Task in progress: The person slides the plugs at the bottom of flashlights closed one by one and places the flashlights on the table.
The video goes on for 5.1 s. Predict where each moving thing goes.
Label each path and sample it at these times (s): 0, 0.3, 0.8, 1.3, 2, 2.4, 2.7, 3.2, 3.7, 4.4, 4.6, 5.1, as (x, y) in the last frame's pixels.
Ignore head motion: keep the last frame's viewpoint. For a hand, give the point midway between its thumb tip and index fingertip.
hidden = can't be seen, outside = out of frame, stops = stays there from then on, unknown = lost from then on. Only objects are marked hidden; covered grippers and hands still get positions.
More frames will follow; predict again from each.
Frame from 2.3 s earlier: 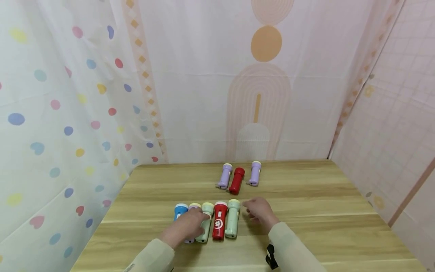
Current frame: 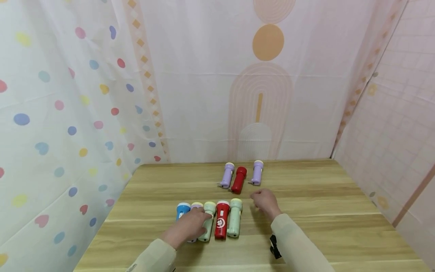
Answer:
plain red flashlight: (239, 180) (239, 180) (239, 180) (239, 180) (239, 180) (238, 180) (240, 181) (244, 185) (244, 180) (255, 186) (257, 189) (260, 195)
left hand: (199, 223) (199, 222) (199, 223) (199, 224) (199, 224) (199, 224) (199, 225) (198, 225) (198, 225) (199, 223) (198, 223) (206, 212)
right hand: (241, 195) (242, 194) (238, 188) (237, 182) (231, 181) (228, 182) (230, 184) (235, 186) (235, 181) (243, 187) (245, 190) (248, 195)

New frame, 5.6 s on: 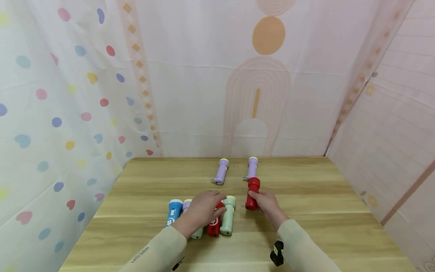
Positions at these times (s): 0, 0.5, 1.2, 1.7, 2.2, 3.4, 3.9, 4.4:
left hand: (216, 203) (225, 202) (234, 206) (235, 206) (234, 208) (237, 210) (236, 211) (225, 208)

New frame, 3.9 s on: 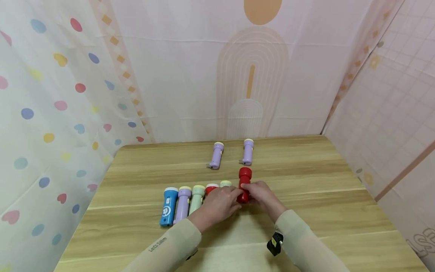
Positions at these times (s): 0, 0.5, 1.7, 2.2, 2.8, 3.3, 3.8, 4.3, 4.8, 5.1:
plain red flashlight: (244, 185) (243, 185) (244, 193) (243, 198) stops
left hand: (232, 199) (221, 196) (198, 204) (198, 206) stops
right hand: (232, 187) (233, 186) (234, 193) (233, 198) (234, 195) (239, 190) (243, 177) (247, 159) (240, 157) (237, 158)

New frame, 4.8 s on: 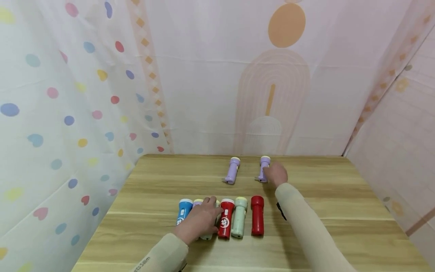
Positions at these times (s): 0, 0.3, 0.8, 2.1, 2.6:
purple flashlight: (264, 169) (264, 169) (271, 177) (275, 178) (267, 184)
left hand: (211, 220) (210, 221) (210, 219) (217, 206) (222, 202)
right hand: (256, 172) (252, 173) (261, 179) (262, 181) (254, 185)

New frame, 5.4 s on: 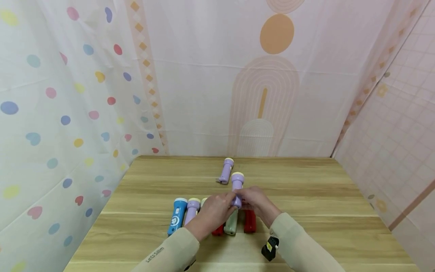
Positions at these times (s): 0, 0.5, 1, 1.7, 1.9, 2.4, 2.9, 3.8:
purple flashlight: (237, 190) (238, 190) (243, 188) (264, 190) (270, 195) (269, 208) (268, 210) (267, 212)
left hand: (226, 200) (227, 202) (215, 207) (204, 213) stops
right hand: (224, 193) (224, 193) (231, 190) (253, 191) (258, 197) (258, 210) (260, 201) (236, 166)

